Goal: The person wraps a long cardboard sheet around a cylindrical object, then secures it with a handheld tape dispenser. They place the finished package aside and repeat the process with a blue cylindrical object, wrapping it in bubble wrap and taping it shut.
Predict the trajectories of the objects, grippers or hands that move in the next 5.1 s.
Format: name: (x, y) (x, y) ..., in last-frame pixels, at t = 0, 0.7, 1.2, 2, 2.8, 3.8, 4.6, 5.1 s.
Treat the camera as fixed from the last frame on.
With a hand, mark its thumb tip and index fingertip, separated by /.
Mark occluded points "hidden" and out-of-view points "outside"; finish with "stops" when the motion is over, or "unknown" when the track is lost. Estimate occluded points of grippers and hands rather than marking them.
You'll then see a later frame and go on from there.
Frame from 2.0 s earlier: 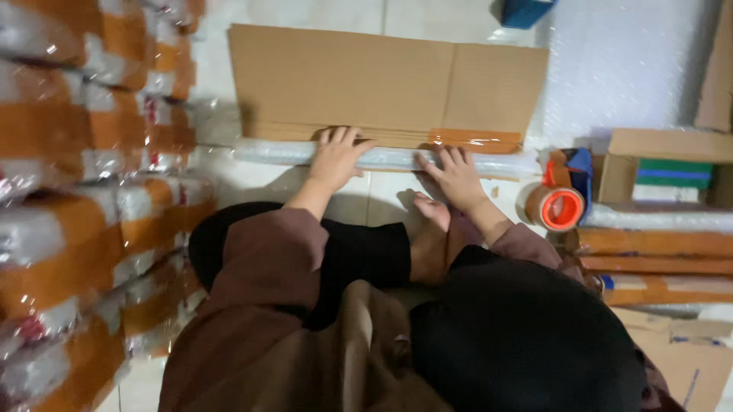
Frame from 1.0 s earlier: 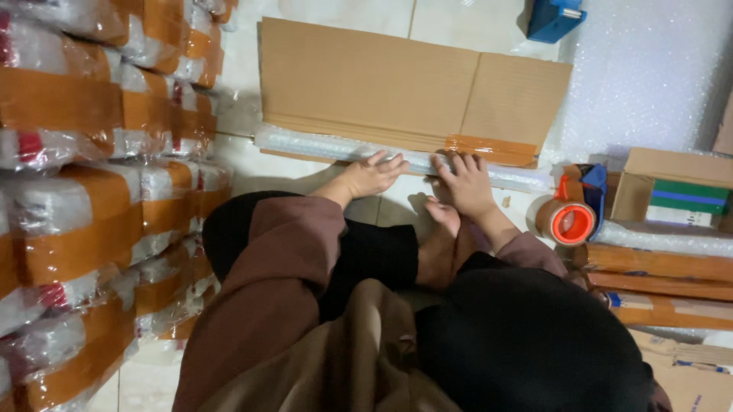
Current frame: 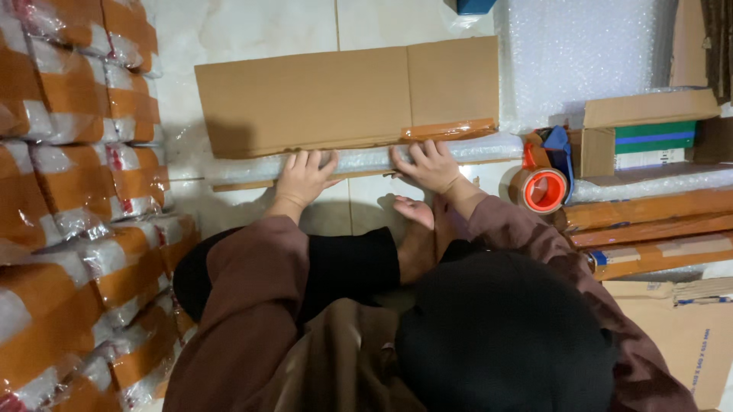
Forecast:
long brown cardboard sheet: (353, 109) (357, 106) (359, 102) (354, 107) (348, 102) (357, 102) (363, 120) (358, 122)
bubble-wrapped cylinder: (366, 159) (370, 157) (376, 155) (376, 147) (352, 161) (364, 157) (365, 159) (359, 145)
left hand: (342, 181)/(335, 154) (349, 174)/(339, 155) (382, 172)/(373, 145) (370, 160)/(362, 145) (284, 181)/(282, 156) (308, 183)/(297, 151) (314, 173)/(305, 143) (310, 155)/(312, 134)
right hand: (392, 172)/(394, 153) (393, 165)/(396, 146) (396, 168)/(397, 145) (436, 154)/(442, 137) (412, 167)/(430, 153) (425, 167)/(439, 150) (430, 164)/(437, 148) (417, 145)/(412, 108)

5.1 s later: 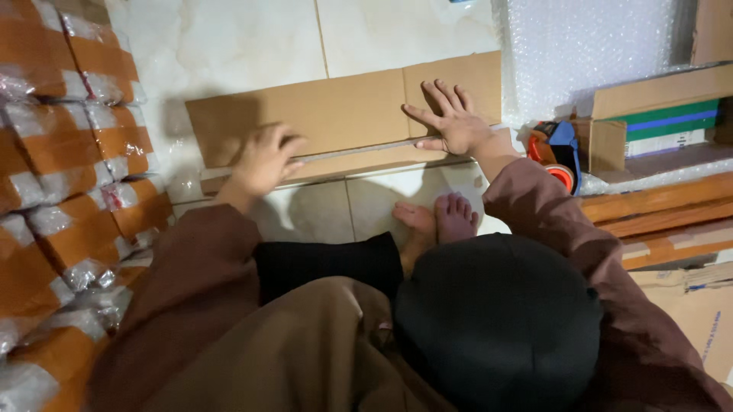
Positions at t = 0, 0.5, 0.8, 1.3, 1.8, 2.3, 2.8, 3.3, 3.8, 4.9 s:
long brown cardboard sheet: (349, 126) (350, 127) (353, 126) (352, 125) (354, 125) (353, 122) (353, 126) (354, 125) (352, 128) (354, 140)
left hand: (303, 165)/(303, 142) (344, 176)/(347, 155) (346, 176)/(347, 154) (365, 171)/(355, 145) (363, 173)/(352, 153) (370, 169)/(363, 141) (364, 167)/(363, 145) (301, 175)/(289, 148) (298, 178)/(289, 152) (338, 183)/(324, 157)
right hand: (413, 147)/(405, 107) (414, 152)/(417, 132) (391, 176)/(396, 140) (392, 169)/(394, 141) (386, 169)/(394, 137) (386, 168)/(394, 137) (399, 165)/(406, 135) (398, 162)/(407, 135) (424, 154)/(438, 132) (429, 166)/(445, 137)

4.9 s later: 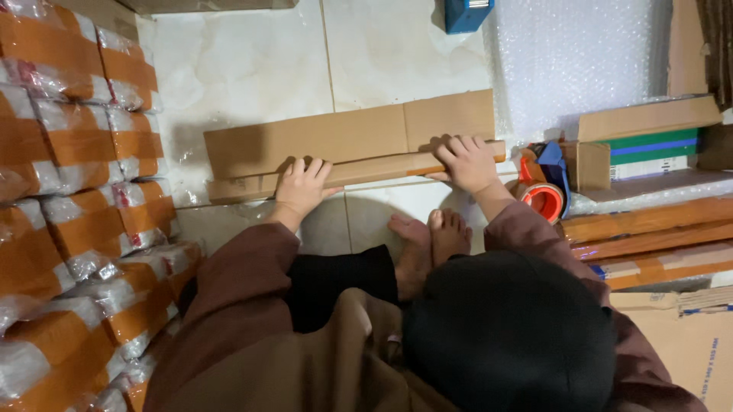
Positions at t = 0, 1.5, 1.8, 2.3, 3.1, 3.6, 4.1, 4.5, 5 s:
long brown cardboard sheet: (357, 151) (363, 176) (363, 179) (360, 175) (363, 170) (360, 169) (357, 165) (351, 158) (346, 160)
left hand: (340, 192)/(328, 166) (342, 210)/(331, 189) (335, 206)/(333, 187) (342, 201)/(330, 187) (349, 197)/(330, 172) (345, 195)/(330, 173) (338, 176)/(328, 157) (333, 185)/(325, 158) (332, 177)/(321, 149)
right hand: (426, 177)/(442, 151) (425, 187)/(423, 151) (425, 182)/(418, 148) (404, 202)/(413, 173) (407, 189)/(414, 159) (401, 187)/(408, 156) (394, 178)/(405, 150) (396, 175)/(402, 145) (386, 170)/(394, 139)

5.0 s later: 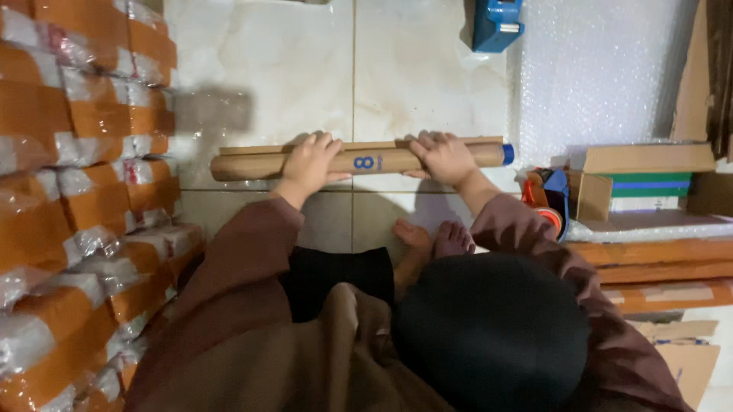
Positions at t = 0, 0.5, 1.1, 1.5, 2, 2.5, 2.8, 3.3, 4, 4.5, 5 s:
long brown cardboard sheet: (363, 160) (370, 182) (373, 173) (373, 187) (370, 186) (379, 189) (382, 188) (383, 186) (372, 171) (377, 173) (371, 167)
left hand: (347, 176)/(339, 147) (357, 198)/(343, 176) (356, 177)/(346, 160) (358, 196)/(340, 177) (355, 204)/(343, 177) (361, 205)/(354, 177) (335, 202)/(321, 175) (300, 196)/(282, 176) (352, 190)/(336, 167) (357, 189)/(339, 166) (353, 183)/(333, 163)
right hand: (402, 175)/(414, 146) (405, 198)/(411, 170) (408, 181)/(414, 149) (407, 193)/(404, 153) (404, 198)/(417, 171) (371, 208)/(376, 177) (368, 202)/(380, 176) (368, 202)/(384, 177) (439, 185)/(462, 154) (453, 183)/(484, 154) (432, 178)/(433, 144)

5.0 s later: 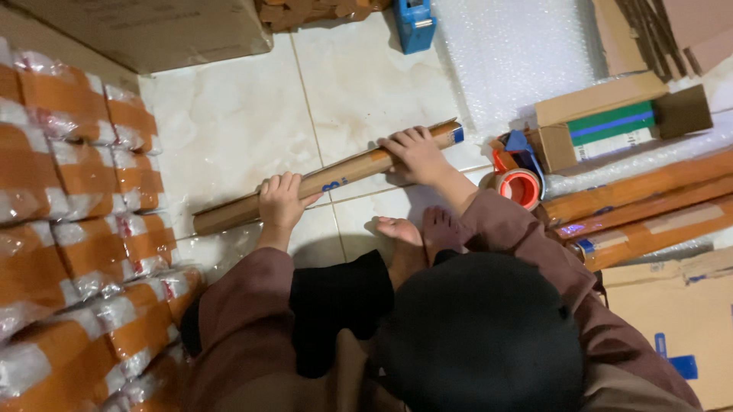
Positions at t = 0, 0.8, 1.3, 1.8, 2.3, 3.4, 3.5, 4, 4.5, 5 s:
long brown cardboard sheet: (332, 177) (347, 160) (330, 172) (328, 178) (332, 180) (335, 184) (334, 184) (324, 177) (332, 179) (321, 168)
orange and blue handheld tape dispenser: (518, 172) (518, 172) (473, 185) (349, 181) (358, 194) (363, 203) (357, 198) (349, 191) (362, 202) (336, 180)
left hand: (322, 197)/(298, 183) (337, 185)/(328, 170) (327, 188)/(324, 178) (318, 191)/(318, 195) (315, 184)/(319, 179) (336, 201)/(325, 179) (334, 193)/(324, 180) (317, 182)/(313, 172) (334, 186)/(316, 178) (317, 191)/(313, 173)
right hand: (391, 173)/(381, 143) (455, 142)/(456, 117) (476, 191)/(486, 167) (340, 189)/(333, 158) (347, 200)/(344, 167) (360, 217)/(349, 182) (352, 214)/(344, 176) (342, 204)/(337, 168) (354, 213)/(350, 181) (329, 190)/(319, 156)

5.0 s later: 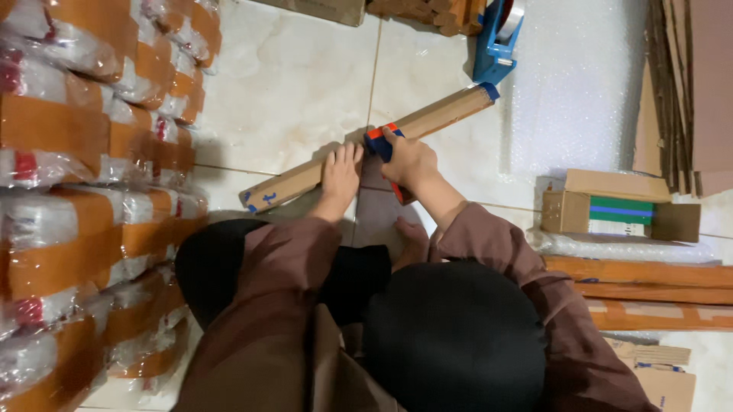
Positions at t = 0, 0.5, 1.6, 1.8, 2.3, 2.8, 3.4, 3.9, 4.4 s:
long brown cardboard sheet: (368, 147) (370, 143) (371, 169) (368, 169) (371, 164) (374, 166) (384, 187) (381, 196) (381, 189)
orange and blue handheld tape dispenser: (392, 160) (399, 182) (525, 201) (506, 182) (494, 187) (501, 196) (505, 210) (521, 176) (503, 200)
left hand: (355, 166)/(358, 148) (360, 156)/(354, 139) (422, 185)/(428, 157) (424, 185)/(425, 159) (459, 173)/(458, 170) (464, 169)/(463, 171) (463, 176)/(486, 164) (466, 184)/(466, 179) (456, 188)/(490, 166)
right hand: (385, 166)/(384, 132) (395, 186)/(392, 157) (510, 197)/(524, 173) (498, 184)/(514, 160) (489, 184)/(498, 156) (491, 200)/(505, 170) (497, 208)/(507, 182) (510, 184)/(526, 158) (495, 203)/(498, 172)

